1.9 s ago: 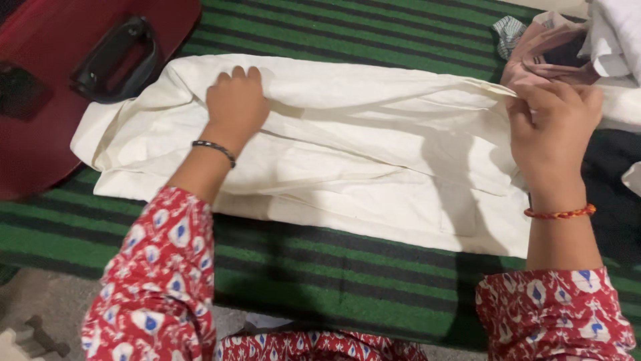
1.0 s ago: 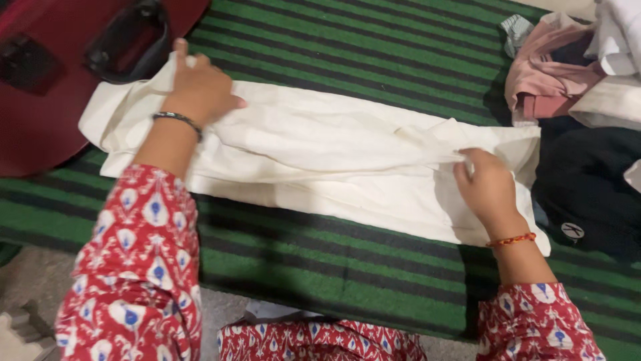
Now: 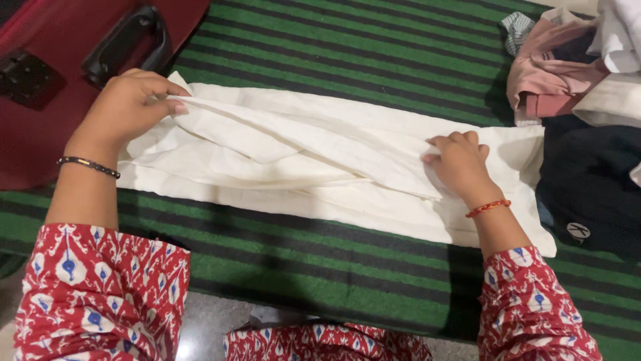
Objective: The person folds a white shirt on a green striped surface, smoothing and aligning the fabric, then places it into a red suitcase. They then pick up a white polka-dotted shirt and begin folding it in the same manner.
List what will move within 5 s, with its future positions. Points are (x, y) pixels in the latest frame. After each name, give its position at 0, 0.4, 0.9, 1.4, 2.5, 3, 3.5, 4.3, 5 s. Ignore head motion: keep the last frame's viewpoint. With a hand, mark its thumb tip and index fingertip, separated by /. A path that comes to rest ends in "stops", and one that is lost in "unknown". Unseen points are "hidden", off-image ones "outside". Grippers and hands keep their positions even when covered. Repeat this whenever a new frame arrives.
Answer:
white collared shirt: (320, 157) (321, 160) (321, 160) (317, 161) (320, 155) (321, 157) (322, 154) (308, 148) (326, 155)
left hand: (185, 108)/(184, 93) (174, 106)/(187, 94) (183, 101)/(187, 89) (193, 81)/(189, 84) (205, 91)/(188, 87) (323, 177)/(319, 131) (321, 169)/(313, 127) (380, 189)/(373, 151) (398, 189)/(395, 154)
right hand: (427, 157)/(433, 145) (518, 152)/(525, 141) (478, 163)/(483, 154) (415, 197)/(425, 174) (450, 195)/(437, 178) (392, 191)/(396, 160) (405, 177)/(422, 151) (481, 174)/(501, 185) (531, 178)/(544, 142)

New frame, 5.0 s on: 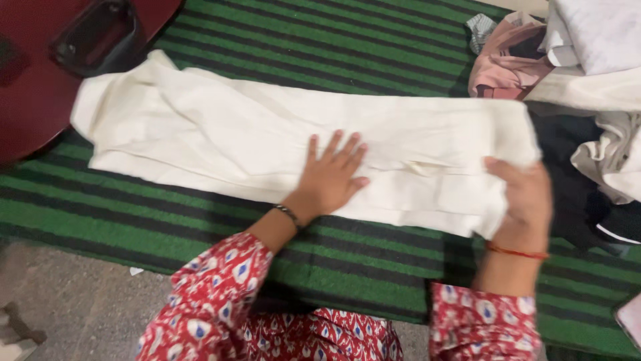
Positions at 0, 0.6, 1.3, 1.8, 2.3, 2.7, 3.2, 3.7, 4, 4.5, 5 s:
white collared shirt: (301, 147) (377, 176) (297, 151) (297, 149) (301, 151) (297, 151) (291, 152) (292, 149) stops
left hand: (369, 179)/(367, 145) (338, 146)/(329, 115) (209, 94)/(231, 84) (227, 123)/(234, 110) (206, 142)/(203, 128) (234, 126)/(241, 108) (331, 155)/(320, 121) stops
right hand: (491, 164)/(502, 131) (517, 146)/(532, 101) (250, 94)/(259, 75) (354, 154)/(361, 128) (354, 162)/(364, 135) (351, 164)/(362, 137) (359, 159)/(370, 134) (389, 111)/(391, 108) (376, 118)/(388, 116) (388, 121)/(401, 115) (357, 226)/(344, 185)

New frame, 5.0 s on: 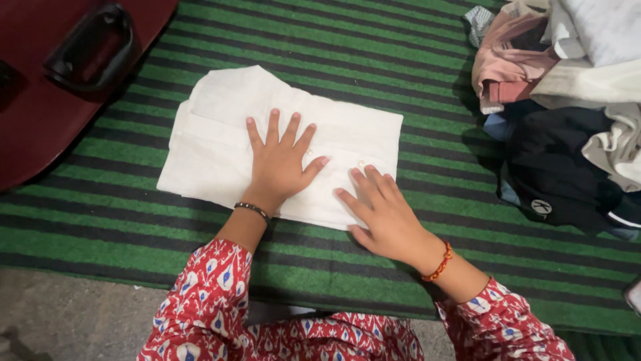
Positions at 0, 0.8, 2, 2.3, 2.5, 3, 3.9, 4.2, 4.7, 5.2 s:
white collared shirt: (282, 150) (283, 157) (419, 94) (463, 73) (460, 77) (403, 132) (323, 174) stops
left hand: (327, 159)/(313, 126) (323, 161)/(309, 127) (236, 108)/(296, 94) (262, 127)/(307, 109) (246, 111)/(309, 105) (264, 133)/(274, 109) (261, 202)/(249, 169) (235, 192)/(241, 173) (212, 203)/(225, 190) (213, 189)/(217, 185)
right hand: (355, 229)/(341, 189) (404, 213)/(383, 186) unknown

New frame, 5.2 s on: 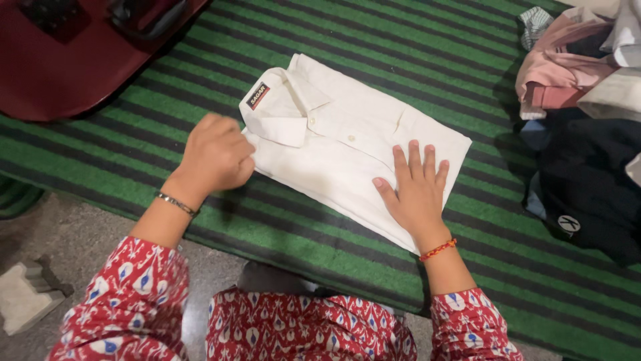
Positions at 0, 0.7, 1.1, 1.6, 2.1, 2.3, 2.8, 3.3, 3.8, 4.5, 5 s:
white collared shirt: (356, 148) (348, 154) (346, 153) (345, 148) (344, 151) (345, 151) (345, 151) (345, 151) (357, 145) (342, 144) (347, 143)
red suitcase: (80, 42) (80, 42) (80, 42) (80, 42) (80, 42) (80, 42) (13, 32) (91, 50) stops
left hand: (249, 149)/(254, 146) (311, 73)/(306, 66) (290, 70)/(290, 69) (317, 109)/(309, 84) (324, 134)/(312, 91) (233, 57)/(188, 5) (136, 37)/(91, 27) (248, 122)/(226, 86) (280, 135)/(250, 127) (276, 122)/(263, 96) (366, 172)/(384, 152)
right hand: (376, 181)/(398, 148) (376, 182)/(398, 149) (375, 181)/(395, 149) (385, 173)/(409, 142) (386, 172)/(406, 148) (386, 174)/(407, 150) (386, 174)/(406, 151) (399, 170)/(417, 150) (446, 177)/(464, 167) (304, 189)/(345, 117) (318, 156)/(328, 141)

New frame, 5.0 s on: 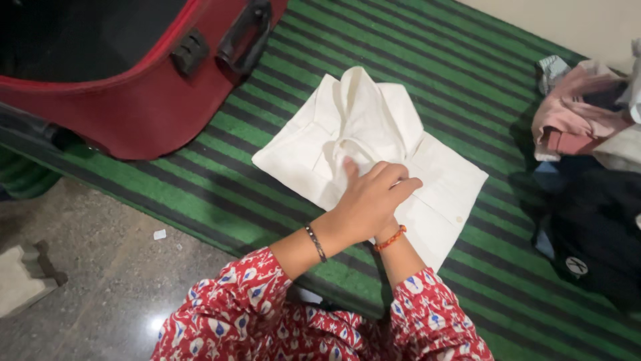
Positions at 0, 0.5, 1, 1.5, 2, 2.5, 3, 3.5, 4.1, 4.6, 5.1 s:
white collared shirt: (376, 165) (446, 181) (481, 219) (459, 199) (493, 217) (487, 194) (480, 210) (393, 174) (383, 181) (380, 185) (381, 186)
left hand: (397, 196)/(417, 179) (309, 128)/(274, 104) (327, 132)/(300, 122) (287, 87)/(281, 63) (371, 158)/(376, 135) (392, 171)/(396, 149) (375, 169)/(378, 145) (400, 267)/(393, 259) (359, 190)/(348, 176) (316, 151)/(305, 138) (349, 132)/(339, 106)
right hand: (342, 174)/(354, 162) (566, 190)/(544, 147) outside outside (616, 280)/(615, 226) (549, 238)/(539, 204) outside (378, 221)/(395, 188) (413, 204)/(426, 174) (376, 222)/(405, 182) (375, 223)/(402, 185)

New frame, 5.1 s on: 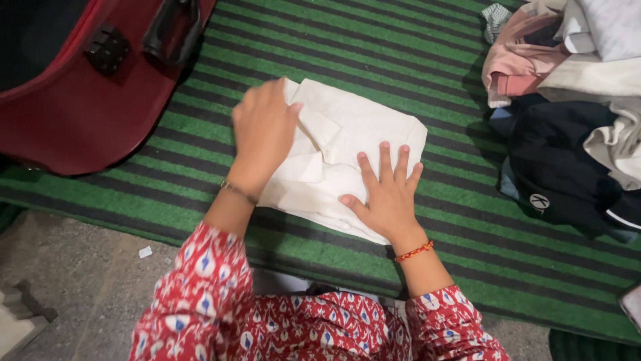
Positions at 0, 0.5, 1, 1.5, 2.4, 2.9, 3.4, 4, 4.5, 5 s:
white collared shirt: (340, 160) (341, 156) (340, 161) (336, 161) (336, 161) (133, 17) outside outside (7, 85) (7, 85)
left hand: (297, 111)/(282, 85) (308, 81)/(309, 78) (295, 82)/(289, 72) (262, 138)/(247, 133) (270, 152)/(276, 131) outside outside outside outside (219, 46)/(204, 3)
right hand: (341, 198)/(361, 156) (339, 206)/(362, 156) (339, 204)/(360, 155) (339, 209)/(365, 155) (400, 169)/(398, 156) (225, 3)/outside (3, 65)/outside (50, 123)/(90, 107) (6, 80)/(20, 62) (263, 71)/(271, 47)

